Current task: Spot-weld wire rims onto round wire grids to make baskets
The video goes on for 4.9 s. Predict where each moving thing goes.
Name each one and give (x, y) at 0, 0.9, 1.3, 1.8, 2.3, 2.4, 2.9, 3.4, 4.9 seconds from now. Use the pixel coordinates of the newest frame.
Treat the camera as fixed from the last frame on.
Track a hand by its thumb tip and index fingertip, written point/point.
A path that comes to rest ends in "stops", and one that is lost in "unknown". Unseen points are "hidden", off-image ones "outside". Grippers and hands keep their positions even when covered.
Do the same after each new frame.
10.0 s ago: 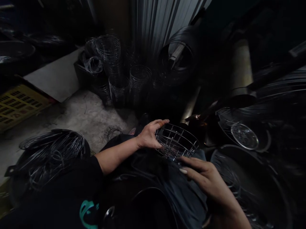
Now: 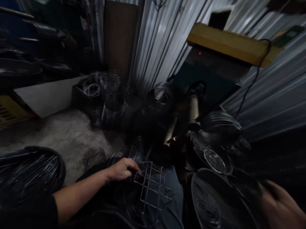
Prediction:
round wire grid basket frame: (152, 188) (153, 180) (154, 184) (156, 181) (157, 180) (157, 181) (154, 183) stops
left hand: (131, 175)/(141, 175) (135, 186)/(139, 173) (132, 179)/(138, 162) (140, 161)/(143, 157) (140, 165)/(145, 150) (140, 166)/(146, 151) (130, 185)/(145, 156) (131, 185)/(144, 158) (137, 190)/(150, 155)

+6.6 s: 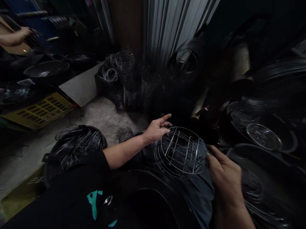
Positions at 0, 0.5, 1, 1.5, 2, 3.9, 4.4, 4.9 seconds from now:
left hand: (170, 131)/(170, 115) (169, 136)/(174, 122) (170, 138)/(171, 125) (174, 135)/(179, 123) (178, 147)/(180, 131) (178, 153)/(183, 134) (174, 153)/(177, 131) (170, 157)/(176, 135)

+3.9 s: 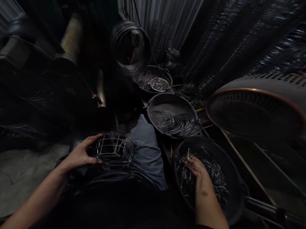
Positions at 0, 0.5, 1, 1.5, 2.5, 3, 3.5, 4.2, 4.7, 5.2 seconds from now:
round wire grid basket frame: (113, 151) (112, 152) (108, 158) (94, 142) (94, 125) (93, 114) (92, 110) (93, 109) (94, 106) (102, 105)
wire ring with two crossbars: (113, 143) (112, 145) (108, 149) (92, 136) (92, 120) (89, 108) (88, 104) (89, 103) (90, 100) (98, 100)
bunch of short wire pieces: (188, 158) (186, 163) (183, 169) (141, 132) hidden hidden hidden hidden hidden (104, 134)
left hand: (102, 158)/(102, 135) (100, 161)/(97, 136) (99, 168)/(96, 140) (91, 159)/(80, 128) (94, 139)/(82, 114) (93, 127)/(79, 103) (92, 122)/(80, 100) (92, 120)/(80, 99) (92, 113)/(80, 94) (96, 122)/(87, 109)

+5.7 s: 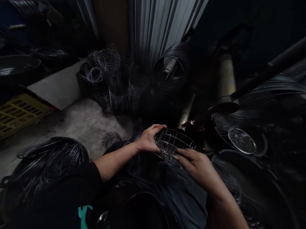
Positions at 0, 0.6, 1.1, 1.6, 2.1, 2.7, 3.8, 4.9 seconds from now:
round wire grid basket frame: (175, 146) (183, 136) (184, 133) (185, 130) (186, 125) (184, 127) (186, 135) (186, 125)
wire ring with two crossbars: (176, 139) (184, 130) (185, 126) (186, 123) (187, 117) (184, 121) (186, 128) (187, 118)
bunch of short wire pieces: (175, 155) hidden hidden hidden hidden (185, 148) hidden hidden
left hand: (164, 153)/(168, 127) (175, 145)/(174, 120) (176, 142)/(175, 117) (177, 137)/(175, 114) (180, 129)/(175, 108) (171, 137)/(167, 117) (178, 146)/(177, 118) (185, 133)/(177, 107)
right hand: (177, 156)/(172, 150) (189, 148)/(184, 143) (189, 141)/(185, 137) (192, 133)/(186, 131) (201, 134)/(204, 127) (179, 160)/(175, 153) (189, 144)/(183, 140) (201, 134)/(202, 126)

